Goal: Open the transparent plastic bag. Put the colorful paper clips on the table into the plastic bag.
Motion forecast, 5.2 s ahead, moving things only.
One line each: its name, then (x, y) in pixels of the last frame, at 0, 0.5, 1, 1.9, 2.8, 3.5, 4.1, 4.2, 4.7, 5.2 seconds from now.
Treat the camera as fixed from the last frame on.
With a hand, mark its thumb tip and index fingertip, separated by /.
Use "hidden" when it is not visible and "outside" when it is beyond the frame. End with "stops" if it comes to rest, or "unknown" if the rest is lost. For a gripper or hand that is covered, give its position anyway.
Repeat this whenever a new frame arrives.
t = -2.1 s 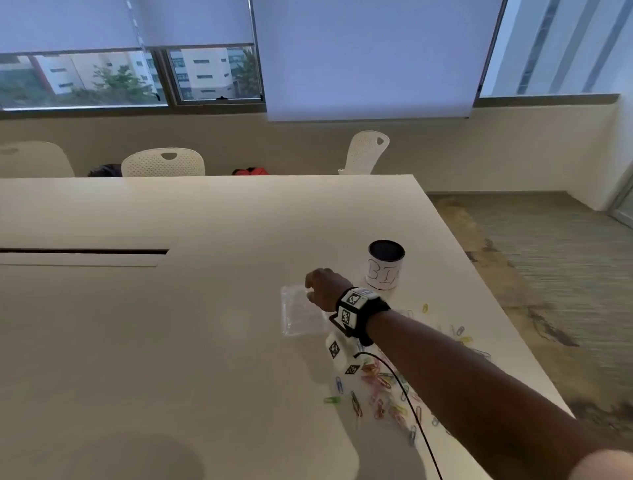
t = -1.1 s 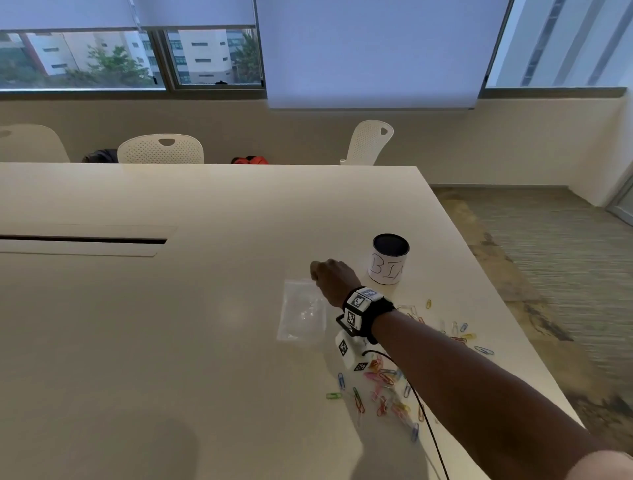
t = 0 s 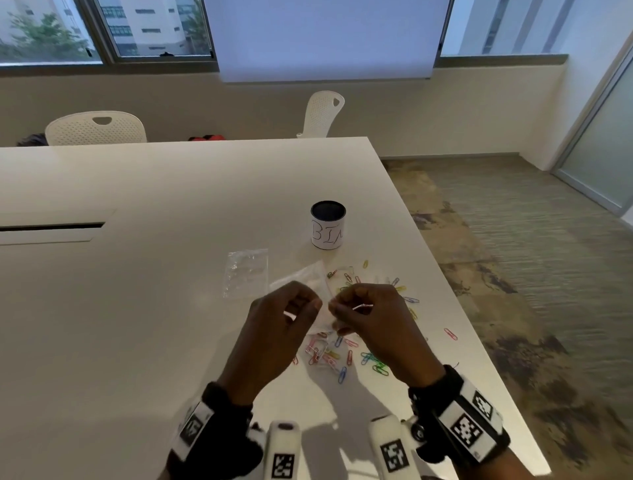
transparent plastic bag: (307, 284) (338, 277) (334, 278) (316, 300) (313, 300) (308, 282) (299, 316) (299, 321) (301, 329) (286, 321)
left hand: (319, 301)/(321, 303) (325, 285)/(323, 288) (309, 300)/(325, 308) (310, 310)/(312, 312) (298, 285)/(292, 289) (306, 302)/(300, 304) (335, 357)/(305, 273) (331, 350)/(308, 285) (325, 350)/(304, 300) (312, 342)/(293, 291)
right hand: (333, 306)/(334, 309) (319, 308)/(326, 317) (317, 314)/(329, 324) (327, 313)/(329, 317) (324, 285)/(328, 283) (320, 290)/(330, 290) (314, 312)/(319, 305) (314, 318)/(317, 310) (319, 325)/(320, 315) (299, 314)/(302, 307)

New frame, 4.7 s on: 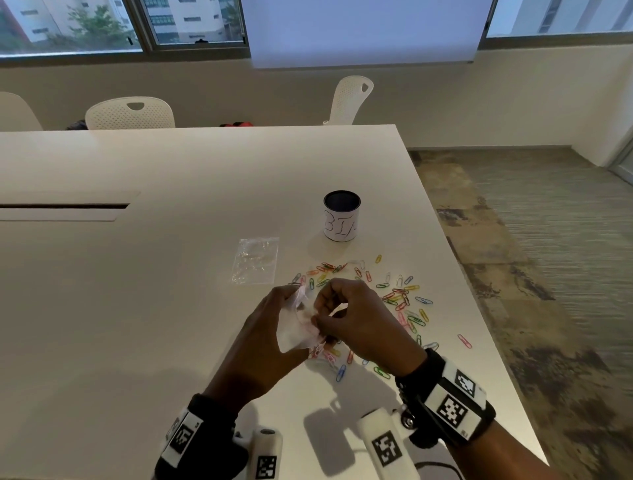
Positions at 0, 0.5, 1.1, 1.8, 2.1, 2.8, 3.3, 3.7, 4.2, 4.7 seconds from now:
transparent plastic bag: (298, 323) (284, 313) (267, 298) (269, 298) (271, 300) (270, 301) (268, 301) (270, 301) stops
bunch of colorful paper clips: hidden (323, 262) (322, 264) (319, 274) (333, 272) (272, 281) hidden hidden hidden hidden
bunch of colorful paper clips: hidden hidden (302, 283) (302, 283) (302, 283) (302, 283) (302, 283) (297, 285) (308, 305) (321, 301)
left hand: (321, 347)/(303, 293) (308, 338)/(293, 283) (280, 315)/(270, 277) (285, 313)/(272, 277) (287, 313)/(273, 279) stops
right hand: (316, 320)/(318, 310) (298, 307)/(301, 300) (316, 290)/(322, 254) (324, 283)/(321, 282) (330, 282)/(329, 283) (277, 282)/(279, 274) (308, 270)/(304, 262) (297, 293)/(291, 282) (313, 321)/(301, 299) (322, 294)/(320, 299)

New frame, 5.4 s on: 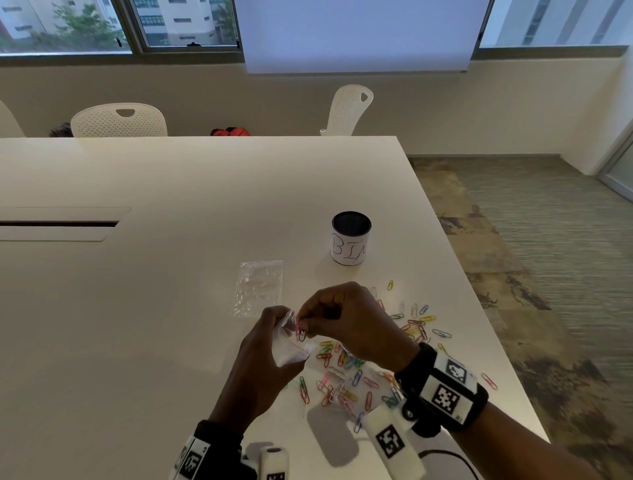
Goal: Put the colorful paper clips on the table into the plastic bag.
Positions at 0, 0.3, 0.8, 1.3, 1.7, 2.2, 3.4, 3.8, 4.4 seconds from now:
transparent plastic bag: (290, 344) (291, 344) (289, 344) (290, 343) (290, 342) (290, 343) (288, 347) (284, 345) (271, 344)
bunch of colorful paper clips: hidden hidden (373, 303) (370, 302) (367, 324) (357, 334) (294, 334) hidden hidden
left hand: (309, 357)/(293, 320) (310, 357)/(295, 322) (306, 358)/(291, 322) (307, 357)/(291, 322) (306, 358)/(291, 322) (305, 358)/(290, 322) (308, 356)/(290, 317) (303, 357)/(286, 323) (290, 356)/(272, 319)
right hand: (304, 327)/(301, 318) (305, 327)/(299, 317) (385, 281)/(379, 274) (382, 298)/(360, 298) (361, 353)/(354, 308) (356, 336)/(355, 333) (298, 334)/(293, 324) (322, 310)/(315, 297) (341, 372)/(333, 336)

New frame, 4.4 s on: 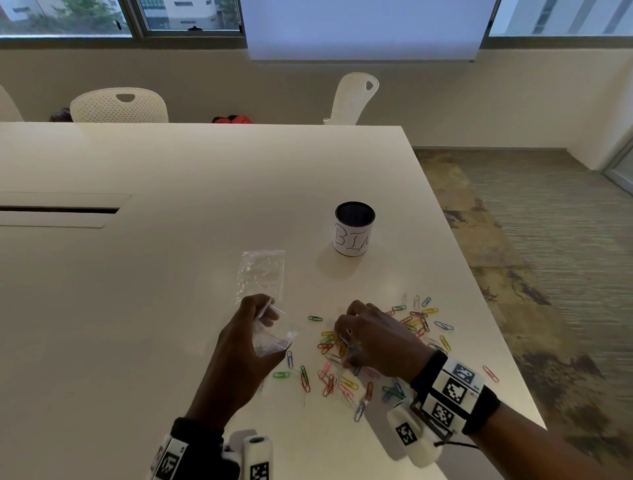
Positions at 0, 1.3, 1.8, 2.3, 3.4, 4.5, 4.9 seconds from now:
transparent plastic bag: (273, 333) (284, 339) (281, 342) (252, 337) (267, 339) (298, 341) (300, 342)
bunch of colorful paper clips: (345, 341) (294, 323) (279, 327) hidden hidden hidden hidden
bunch of colorful paper clips: hidden hidden hidden (299, 373) (317, 363) (335, 363) (346, 351)
left hand: (291, 345)/(274, 308) (302, 353)/(287, 314) (299, 354)/(284, 317) (273, 348)/(253, 309) (286, 352)/(267, 313) (313, 354)/(298, 315) (317, 354)/(303, 315)
right hand: (343, 361)/(334, 326) (299, 326)/(296, 319) (287, 324)/(278, 320) (290, 384)/(277, 364) (315, 357)/(300, 355) (334, 370)/(325, 350) (347, 348)/(341, 347)

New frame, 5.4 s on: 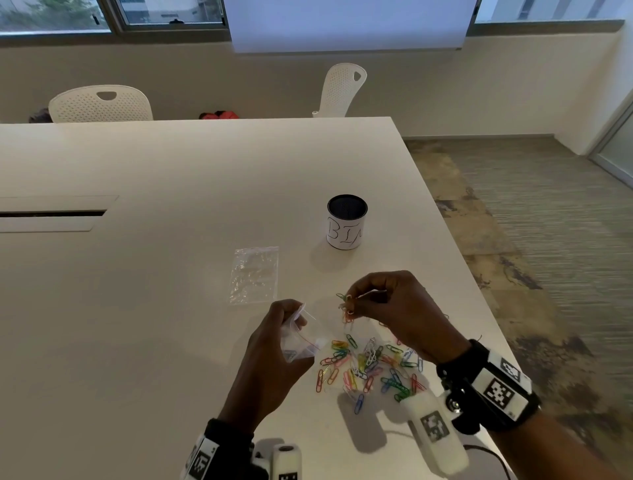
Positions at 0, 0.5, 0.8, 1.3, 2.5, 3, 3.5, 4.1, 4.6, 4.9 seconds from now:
bunch of colorful paper clips: (346, 307) (308, 330) (298, 333) hidden hidden hidden hidden hidden hidden hidden
bunch of colorful paper clips: hidden hidden hidden (332, 368) (336, 353) (345, 352) (352, 324) (298, 329) hidden hidden
right hand: (349, 306)/(349, 301) (314, 325)/(304, 321) (305, 335)/(293, 324) (338, 327)/(331, 319) (341, 370)/(329, 339) (348, 351)/(337, 348) (357, 324)/(352, 319) (306, 326)/(296, 323) (355, 302)/(349, 295) (406, 294)/(407, 280)

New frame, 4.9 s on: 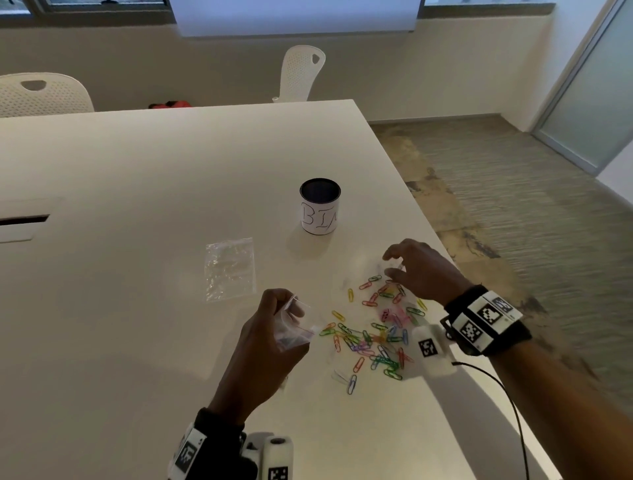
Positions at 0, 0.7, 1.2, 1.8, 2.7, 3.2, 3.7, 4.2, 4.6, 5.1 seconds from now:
transparent plastic bag: (294, 328) (306, 325) (312, 324) (313, 325) (313, 327) (313, 329) (311, 325) (310, 326) (310, 327) (290, 327)
bunch of colorful paper clips: (386, 292) (386, 292) (384, 304) (381, 310) (349, 301) (335, 312) hidden hidden hidden hidden
bunch of colorful paper clips: hidden hidden hidden hidden hidden hidden (367, 312) (366, 314) (354, 323) (347, 325)
left hand: (315, 338)/(297, 306) (325, 335)/(307, 305) (331, 335)/(314, 304) (334, 335)/(316, 307) (335, 338)/(316, 306) (337, 339)/(316, 306) (334, 339)/(313, 307) (331, 340)/(310, 308) (331, 340)/(311, 310) (311, 330)/(293, 304)
right hand: (386, 272)/(386, 258) (385, 281)/(370, 269) (380, 336)/(360, 298) (373, 314)/(370, 313) (349, 302)/(343, 297) (329, 307)/(320, 302) (362, 287)/(348, 276) (364, 312)/(351, 303) (355, 338)/(349, 310) (343, 325)/(337, 318)

